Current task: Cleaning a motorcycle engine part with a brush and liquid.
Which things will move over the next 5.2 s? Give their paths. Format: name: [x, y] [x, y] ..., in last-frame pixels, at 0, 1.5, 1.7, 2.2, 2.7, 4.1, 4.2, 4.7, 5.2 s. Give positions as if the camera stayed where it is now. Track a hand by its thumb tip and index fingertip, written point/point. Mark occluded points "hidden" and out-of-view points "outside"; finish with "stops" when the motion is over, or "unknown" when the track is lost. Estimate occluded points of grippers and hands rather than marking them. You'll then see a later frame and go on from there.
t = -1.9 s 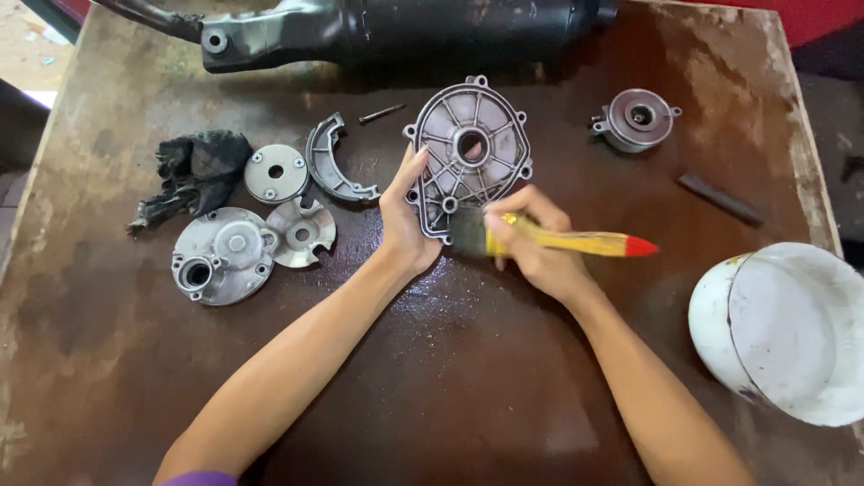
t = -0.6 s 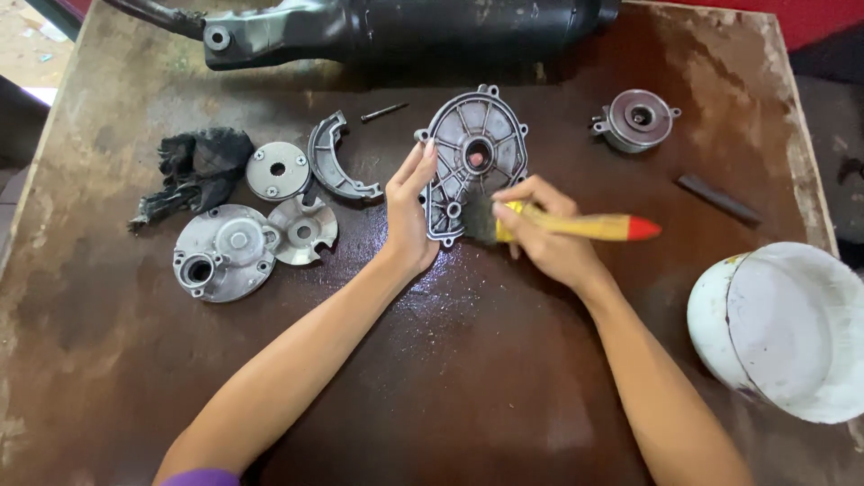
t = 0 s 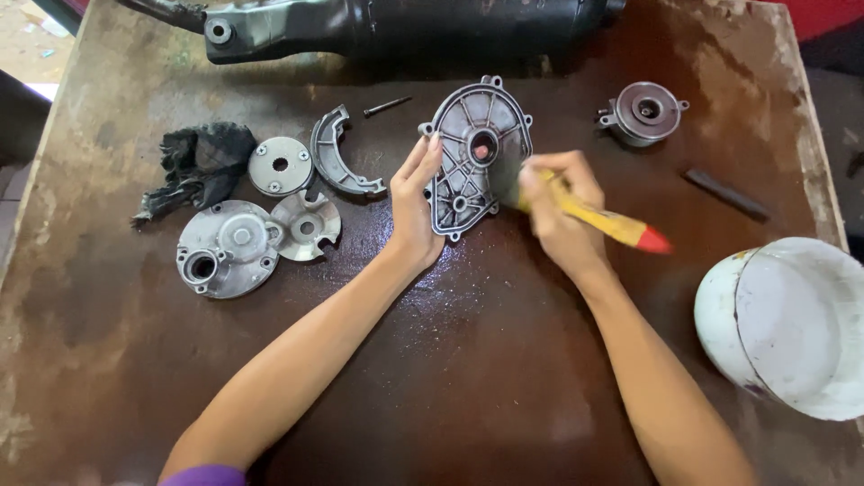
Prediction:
yellow paintbrush with red tip: [575, 208] [564, 221] [564, 229] [565, 227] [579, 213] [568, 214] [593, 194] [584, 202] [565, 209]
right hand: [514, 194]/[515, 191] [499, 210]/[506, 201] [518, 191]/[526, 186] [524, 180]/[531, 177] [541, 167]/[546, 172] [512, 197]/[523, 191] [531, 176]/[532, 178] [519, 183]/[525, 179] [515, 218]/[510, 192]

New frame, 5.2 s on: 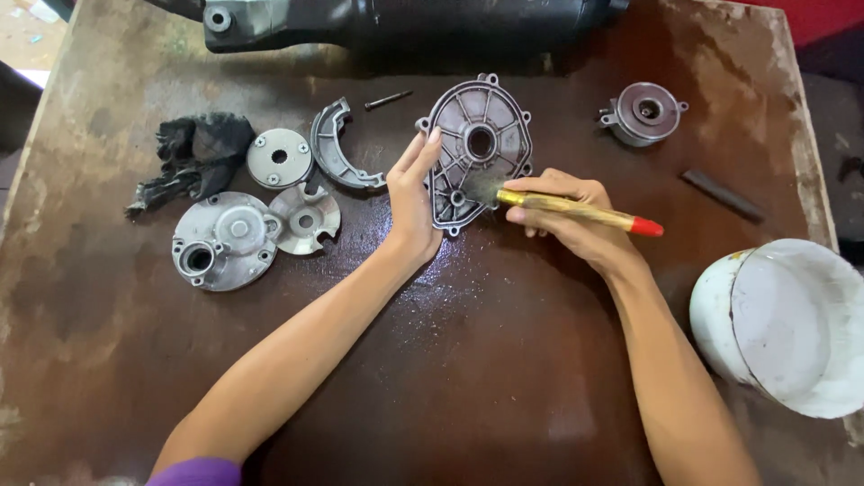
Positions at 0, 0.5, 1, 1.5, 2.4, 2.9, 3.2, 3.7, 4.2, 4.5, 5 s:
yellow paintbrush with red tip: [564, 207] [580, 192] [581, 191] [578, 198] [559, 219] [557, 217] [539, 215] [553, 152] [561, 147] [565, 182] [581, 189]
right hand: [515, 214]/[509, 189] [539, 178]/[527, 156] [546, 172]/[532, 154] [535, 187]/[519, 169] [529, 187]/[521, 162] [525, 186]/[516, 158] [504, 193]/[492, 165] [520, 120]/[520, 89] [513, 139]/[504, 108] [517, 164]/[509, 138] [537, 171]/[526, 154]

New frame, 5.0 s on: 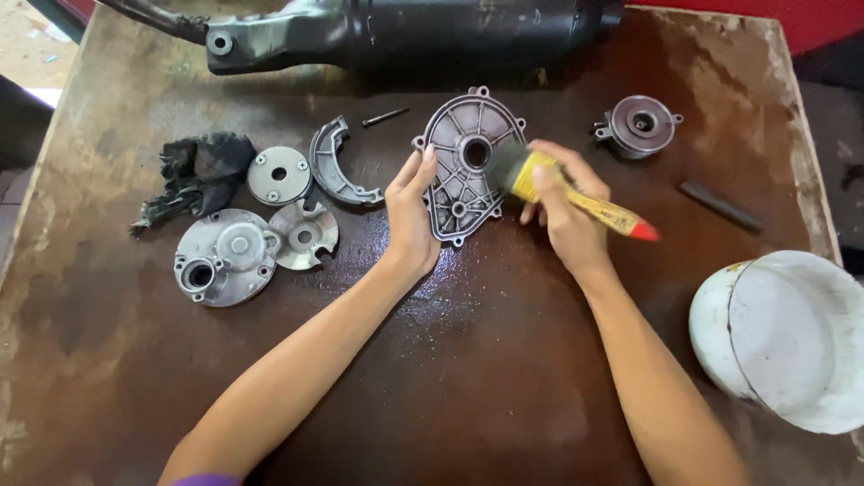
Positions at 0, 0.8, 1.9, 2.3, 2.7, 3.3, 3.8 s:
yellow paintbrush with red tip: [571, 197] [574, 198] [572, 196] [551, 223] [581, 182] [577, 191] [575, 193]
right hand: [527, 179]/[516, 163] [522, 189]/[512, 177] [529, 173]/[519, 169] [513, 198]/[508, 192] [550, 155]/[540, 150] [556, 156]/[553, 144] [539, 165]/[530, 161]

